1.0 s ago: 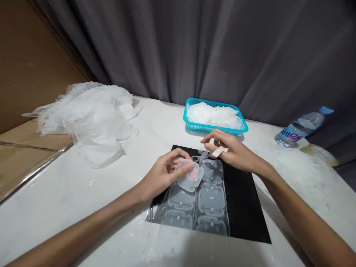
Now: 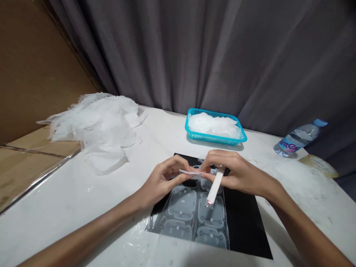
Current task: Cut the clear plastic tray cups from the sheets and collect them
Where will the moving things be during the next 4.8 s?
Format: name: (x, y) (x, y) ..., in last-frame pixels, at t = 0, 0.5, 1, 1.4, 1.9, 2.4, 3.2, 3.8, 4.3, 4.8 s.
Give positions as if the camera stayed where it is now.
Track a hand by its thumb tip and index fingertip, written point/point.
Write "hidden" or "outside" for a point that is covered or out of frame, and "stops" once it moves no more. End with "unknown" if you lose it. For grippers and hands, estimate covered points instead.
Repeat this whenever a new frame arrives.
white craft knife: (215, 186) (224, 183) (239, 126) (248, 146) (246, 191) (245, 203) (243, 219) (251, 229) (273, 203) (235, 221)
clear plastic tray cup: (191, 172) (192, 177) (229, 122) hidden hidden hidden hidden hidden hidden hidden
clear plastic tray cup: (210, 183) (210, 183) (210, 183) (210, 183) (210, 183) (210, 183) (210, 183) (217, 179) (226, 172) (205, 175)
left hand: (191, 173)/(190, 172) (194, 182)/(189, 185) (196, 198)/(203, 175) (197, 196)/(201, 168) (207, 211)/(218, 192) (210, 215)/(220, 205) (212, 202)/(214, 179) (213, 200)/(213, 169) (214, 193)/(212, 160) (212, 177)/(209, 176)
right hand: (203, 176)/(202, 176) (207, 178)/(208, 178) (235, 121)/(236, 123) (245, 129)/(227, 138) (224, 188)/(223, 186) (223, 195)/(220, 195) (221, 198)/(218, 199) (223, 193)/(214, 184) (239, 184)/(226, 178) (222, 195)/(223, 178)

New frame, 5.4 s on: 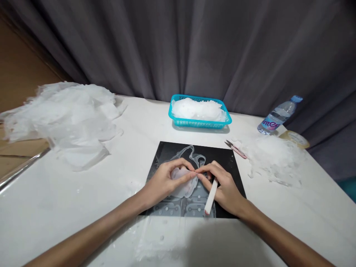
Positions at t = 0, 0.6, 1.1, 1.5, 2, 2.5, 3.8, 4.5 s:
white craft knife: (211, 196) (207, 202) (218, 179) (218, 197) (218, 198) (229, 185) hidden (234, 191)
clear plastic tray cup: (184, 182) (186, 185) (179, 167) (192, 175) (186, 176) (207, 166) (205, 100) hidden
clear molded plastic sheet: (184, 194) (184, 194) (184, 194) (184, 194) (184, 194) (184, 194) (176, 190) (180, 188)
left hand: (197, 174)/(195, 173) (198, 176)/(195, 179) (180, 153)/(178, 157) (190, 165)/(188, 169) (187, 160)/(181, 164) (195, 186)/(197, 169) (190, 197)/(192, 194) (190, 214)/(198, 177)
right hand: (200, 176)/(195, 172) (204, 177)/(201, 180) (216, 165)/(215, 162) (202, 178)/(201, 178) (205, 176)/(199, 164) (216, 165)/(215, 172) (212, 99)/(214, 104) (217, 187)/(207, 194)

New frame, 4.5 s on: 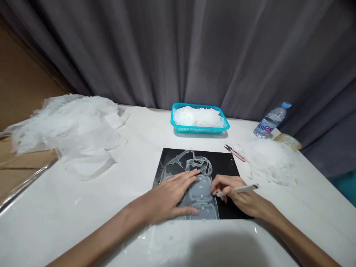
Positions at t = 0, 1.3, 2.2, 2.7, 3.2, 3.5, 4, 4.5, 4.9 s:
white craft knife: (238, 191) (229, 205) (243, 175) (253, 196) (221, 210) (218, 209) (214, 213) (220, 206) (223, 182)
clear plastic tray cup: (200, 188) (200, 188) (213, 162) (190, 178) (187, 188) (190, 194) (192, 196) (190, 179) (196, 181)
clear molded plastic sheet: (187, 191) (197, 189) stops
left hand: (198, 215)/(203, 181) (202, 200)/(203, 174) (201, 200)/(199, 164) (196, 174)/(195, 176) (199, 178)/(195, 176) (201, 180)/(197, 184) (202, 183)/(198, 189) (188, 163)/(186, 168) (195, 171)/(191, 172)
right hand: (223, 187)/(213, 196) (208, 196)/(203, 195) (231, 157)/(224, 155) (225, 178)/(213, 162) (208, 183)/(200, 168) (204, 188)/(198, 182) (205, 187)/(203, 190) (213, 181)/(210, 184) (218, 167)/(214, 167)

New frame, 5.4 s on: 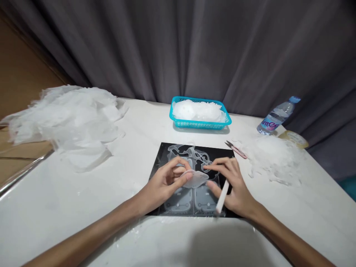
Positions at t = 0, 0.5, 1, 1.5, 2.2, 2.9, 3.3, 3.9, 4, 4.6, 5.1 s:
white craft knife: (222, 196) (220, 206) (226, 200) (221, 197) (225, 201) (239, 203) (233, 208) (225, 222) (224, 221) stops
clear plastic tray cup: (194, 179) (192, 180) (201, 171) (196, 183) (199, 182) (202, 183) (200, 183) (196, 187) (197, 187) (197, 182) (197, 186)
left hand: (193, 174)/(190, 175) (192, 170)/(186, 166) (193, 174)/(201, 182) (196, 181)/(182, 194) (192, 186)/(188, 188) (198, 184)/(195, 182) (191, 186)/(191, 187) (189, 189)/(194, 187) (190, 189)/(193, 188) (191, 181)/(193, 180) (192, 186)/(195, 187)
right hand: (211, 181)/(205, 168) (210, 182)/(204, 171) (212, 176)/(212, 181) (206, 180)/(205, 159) (211, 176)/(206, 175) (210, 178)/(205, 183) (210, 179)/(206, 198) (208, 189)/(205, 188) (208, 190)/(206, 189) (207, 188)/(208, 177) (207, 189)/(203, 179)

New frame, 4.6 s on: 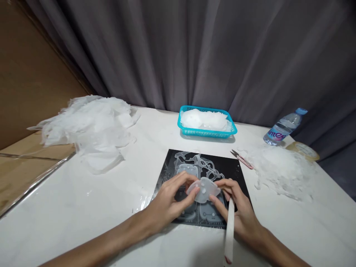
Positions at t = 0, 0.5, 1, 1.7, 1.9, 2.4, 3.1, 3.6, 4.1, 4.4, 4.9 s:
white craft knife: (230, 230) (228, 230) (223, 153) (210, 121) (226, 139) (213, 190) (213, 205) (215, 213) (230, 168) (236, 179) (197, 195)
clear plastic tray cup: (203, 190) (204, 194) (215, 135) (218, 118) hidden hidden hidden hidden hidden hidden hidden
clear plastic tray cup: (187, 174) (187, 174) (187, 174) (187, 174) (187, 174) (187, 174) (187, 174) (183, 178) (195, 162) (183, 167) (178, 176)
left hand: (198, 188)/(200, 188) (198, 193)/(202, 195) (192, 190)/(194, 170) (189, 187)/(191, 172) (186, 189)/(193, 170) (184, 192)/(191, 171) (184, 193)/(192, 173) (185, 193)/(191, 172) (187, 191)/(188, 151) (190, 167)/(187, 170) (191, 172)/(187, 167)
right hand: (213, 197)/(214, 186) (213, 197)/(209, 187) (219, 137)/(217, 133) (212, 109)/(213, 110) (219, 121)/(209, 125) (192, 190)/(191, 191) (194, 195)/(187, 195) (191, 196)/(183, 187) (207, 158)/(202, 159) (210, 163)/(195, 154) (193, 178)/(189, 172)

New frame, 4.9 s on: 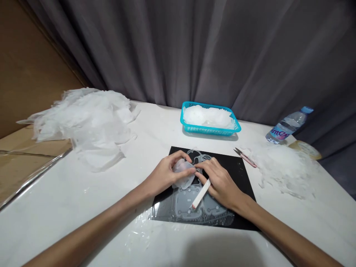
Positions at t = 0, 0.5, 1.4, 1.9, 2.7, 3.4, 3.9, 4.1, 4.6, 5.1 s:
white craft knife: (202, 193) (205, 205) (214, 192) (214, 195) (213, 193) (212, 199) stops
clear plastic tray cup: (183, 174) (175, 169) (188, 174) (193, 172) (193, 170) (192, 174) (191, 173) (194, 172) (192, 173) (192, 175)
left hand: (196, 169)/(191, 165) (181, 153)/(178, 157) (195, 169)/(193, 169) (195, 173)/(190, 169) (191, 171)/(190, 169) (194, 175)/(192, 173) (196, 174)/(195, 174) (195, 173)/(193, 172) (198, 176)/(197, 170) (198, 177)/(198, 174)
right hand: (198, 175)/(193, 170) (203, 181)/(199, 186) (203, 174)/(202, 176) (204, 174)/(204, 177) (205, 172)/(205, 175) (203, 176)/(204, 177) (202, 176)/(200, 175) stops

